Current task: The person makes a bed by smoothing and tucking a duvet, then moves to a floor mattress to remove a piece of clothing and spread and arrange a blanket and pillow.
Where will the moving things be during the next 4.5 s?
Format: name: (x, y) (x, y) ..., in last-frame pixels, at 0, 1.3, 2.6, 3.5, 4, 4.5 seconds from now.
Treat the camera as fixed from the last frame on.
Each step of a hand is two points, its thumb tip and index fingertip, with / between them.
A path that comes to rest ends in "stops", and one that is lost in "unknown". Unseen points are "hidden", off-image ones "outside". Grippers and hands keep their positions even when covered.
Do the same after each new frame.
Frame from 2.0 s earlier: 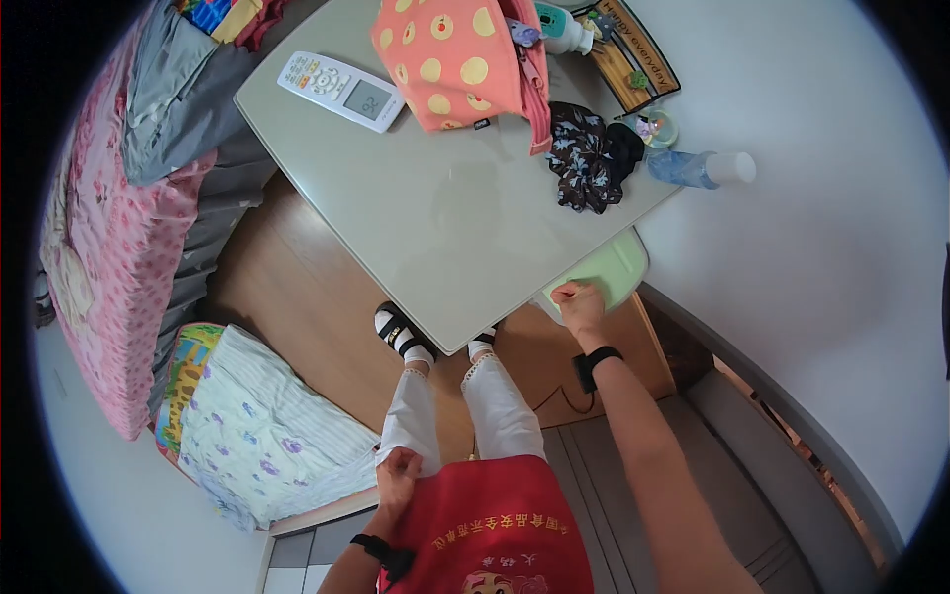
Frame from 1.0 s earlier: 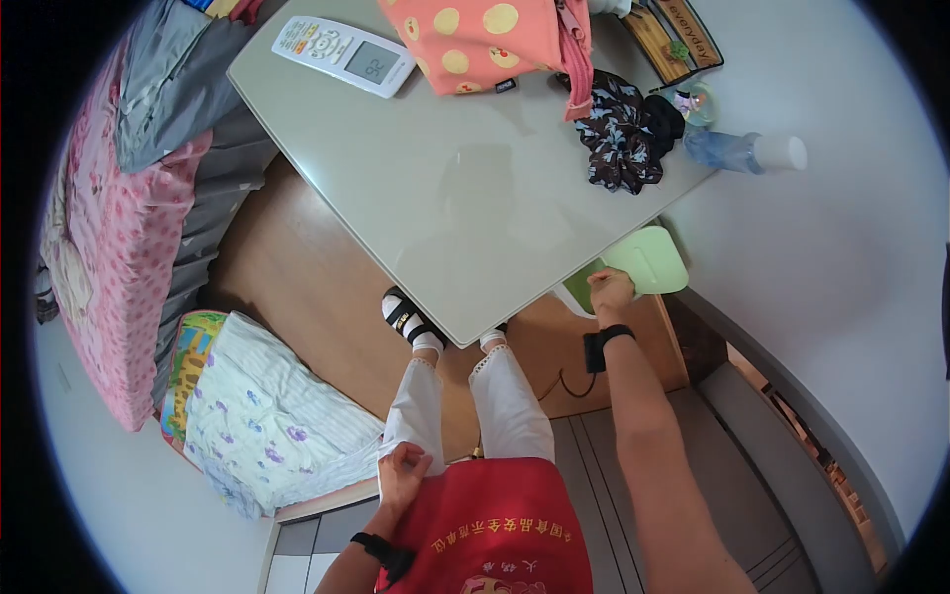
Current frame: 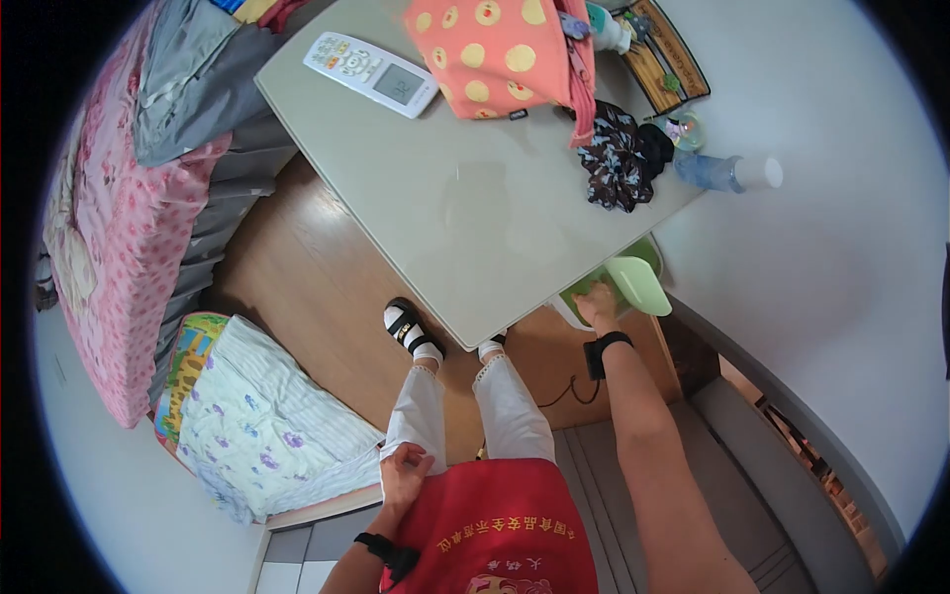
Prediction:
light green trash bin swing lid: (638, 285) (587, 304) hidden hidden hidden hidden
pink floral bed sheet with gray underlayer: (126, 252) (126, 252) (95, 129) hidden hidden hidden
left hand: (430, 461)/(422, 456) (327, 433)/(337, 432) (141, 116)/(139, 128) unknown
right hand: (580, 295)/(602, 268) (538, 355)/(554, 342) (87, 153)/(96, 137) (126, 92)/(154, 44) unknown

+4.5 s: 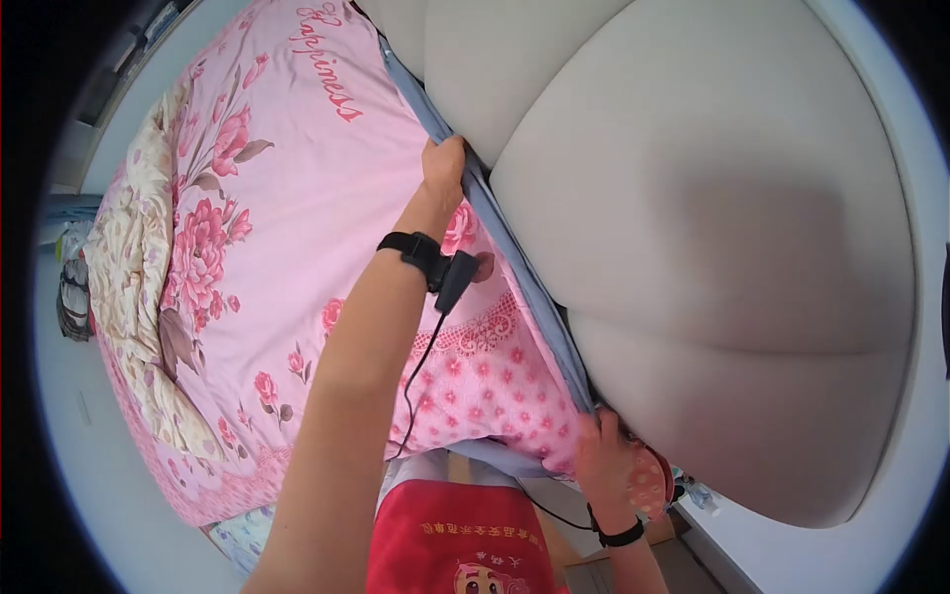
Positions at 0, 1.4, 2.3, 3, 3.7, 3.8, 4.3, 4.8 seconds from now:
pink floral bed sheet with gray underlayer: (297, 252) (264, 263) (283, 254) (300, 256) (304, 246) (305, 246) (297, 247) (303, 232)
left hand: (463, 142)/(462, 135) (492, 218)/(480, 214) (486, 187)/(490, 197) (481, 195)/(485, 191) (541, 292)/(525, 251) (542, 286)/(531, 248) (502, 267)/(494, 233) (475, 181)/(461, 150)
right hand: (590, 440)/(589, 409) (593, 406)/(591, 377) (570, 390)/(571, 395) (552, 375)/(559, 369) (571, 358)/(573, 357) (573, 355)/(583, 347) (563, 355)/(569, 354) (490, 327)/(523, 297)

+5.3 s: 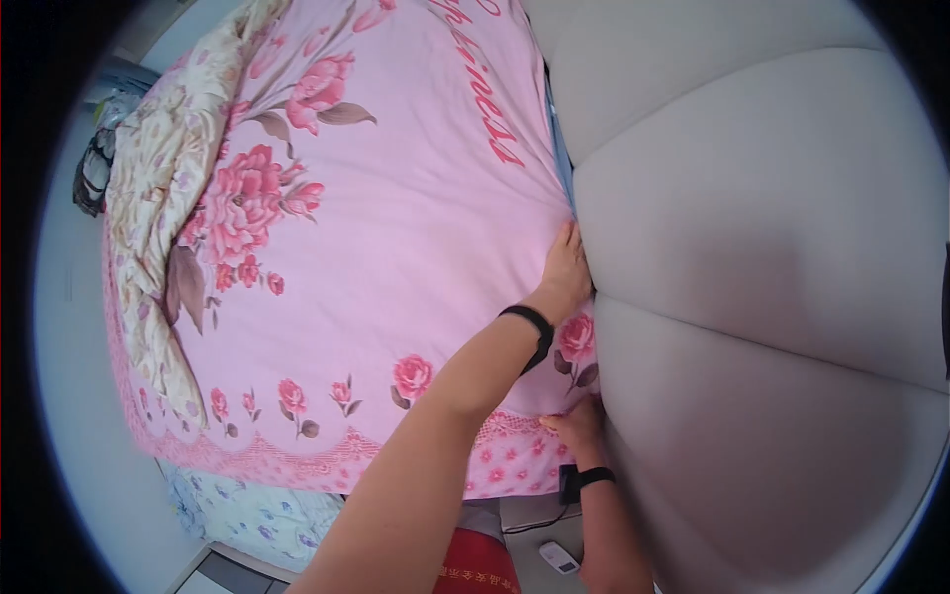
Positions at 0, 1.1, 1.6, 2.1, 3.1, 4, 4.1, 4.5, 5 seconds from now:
pink floral bed sheet with gray underlayer: (364, 230) (343, 222) (367, 205) (361, 190) (366, 200) (370, 199) (368, 198) (369, 205) (366, 195)
left hand: (593, 275)/(595, 240) (279, 280)/(250, 284) (392, 214)/(372, 184) (390, 215)/(370, 186) stops
right hand: (543, 419)/(572, 397) (558, 414)/(573, 394) (545, 362)/(559, 336) (521, 78)/(538, 64) (520, 46)/(524, 45) (520, 89)/(554, 110) (515, 90)/(549, 99) (541, 155)/(572, 159) (487, 75)/(520, 56)

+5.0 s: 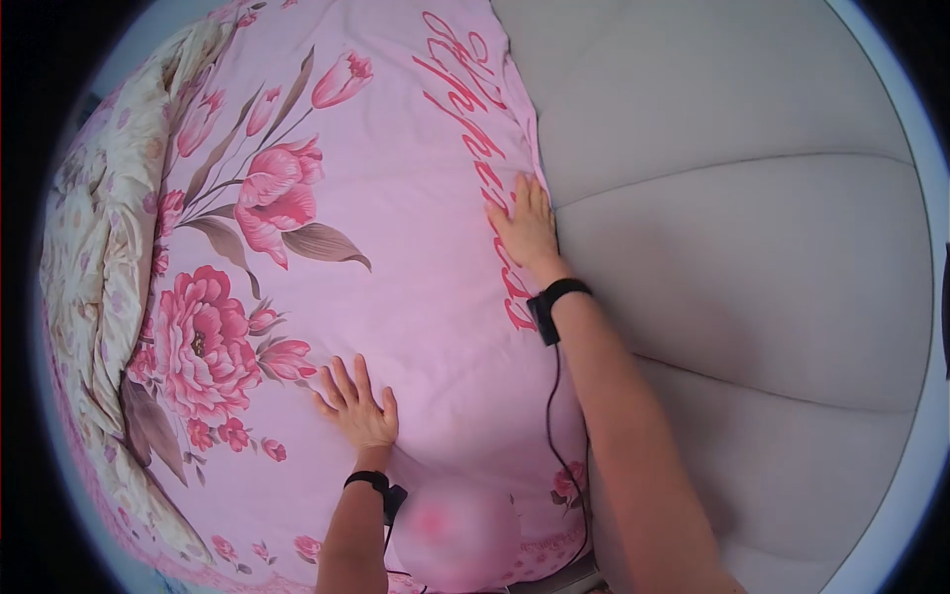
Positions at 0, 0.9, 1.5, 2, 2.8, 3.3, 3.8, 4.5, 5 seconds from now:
pink floral bed sheet with gray underlayer: (327, 304) (310, 302) (313, 309) (303, 430) stops
right hand: (491, 207)/(527, 177) (495, 151)/(515, 145) (420, 181)/(421, 176) (455, 430)/(453, 422) outside outside outside outside outside

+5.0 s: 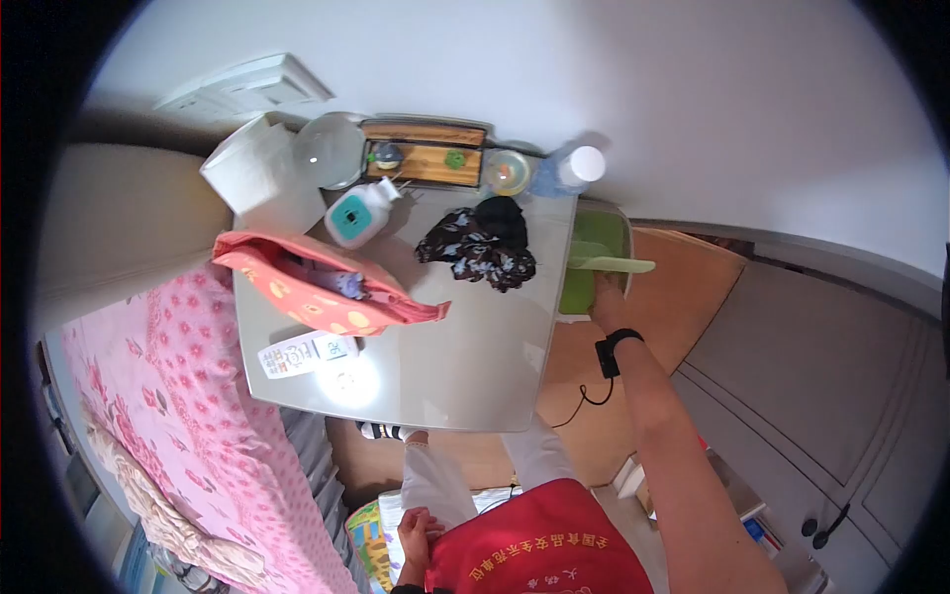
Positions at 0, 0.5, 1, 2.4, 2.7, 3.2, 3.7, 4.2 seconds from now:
left hand: (425, 512)/(426, 511) (386, 517)/(391, 515) (229, 503)/(232, 502) (175, 447)/(172, 455) (175, 445)/(174, 454) (172, 446)/(173, 455) (175, 459)/(170, 463) (240, 515)/(218, 512)
right hand: (593, 287)/(600, 276) (565, 356)/(566, 322) (400, 518)/(407, 505) unknown

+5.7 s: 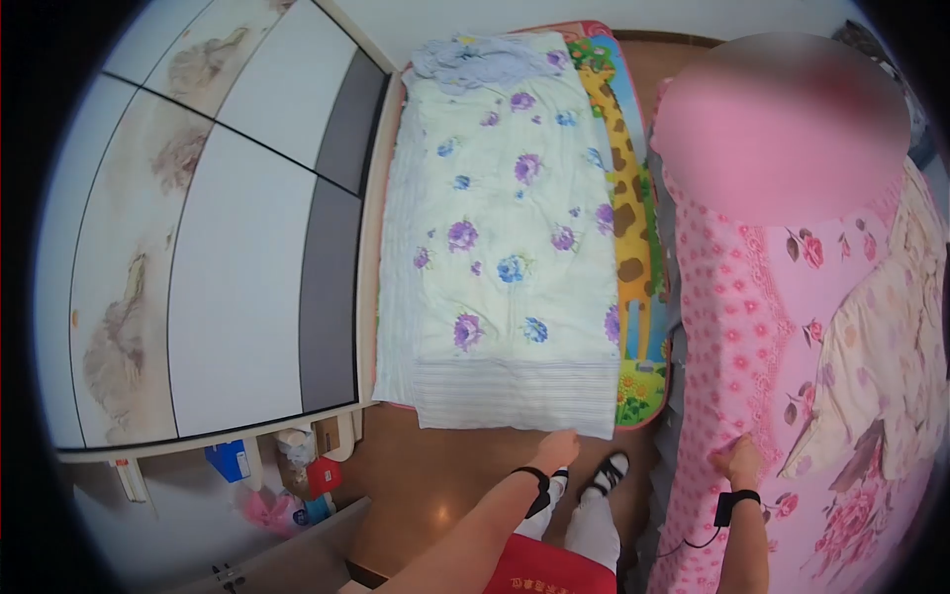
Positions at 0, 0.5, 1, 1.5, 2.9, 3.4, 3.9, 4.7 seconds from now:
colorful giraffe play mat: (628, 215) (636, 272) (635, 288) (637, 284) (609, 143) (610, 126) (592, 70) (585, 17)
left hand: (577, 443)/(572, 440) (654, 428)/(646, 407) (632, 396)/(646, 384) (647, 376)/(643, 371) (511, 329)/(517, 326) (536, 344)/(532, 341) (576, 218)/(574, 232) (600, 73)/(609, 84)
right hand: (715, 460)/(742, 445) (714, 459)/(741, 447) (714, 457)/(739, 445) (712, 457)/(737, 443) (729, 383)/(730, 391) (793, 168)/(800, 182) (722, 40)/(730, 51) outside

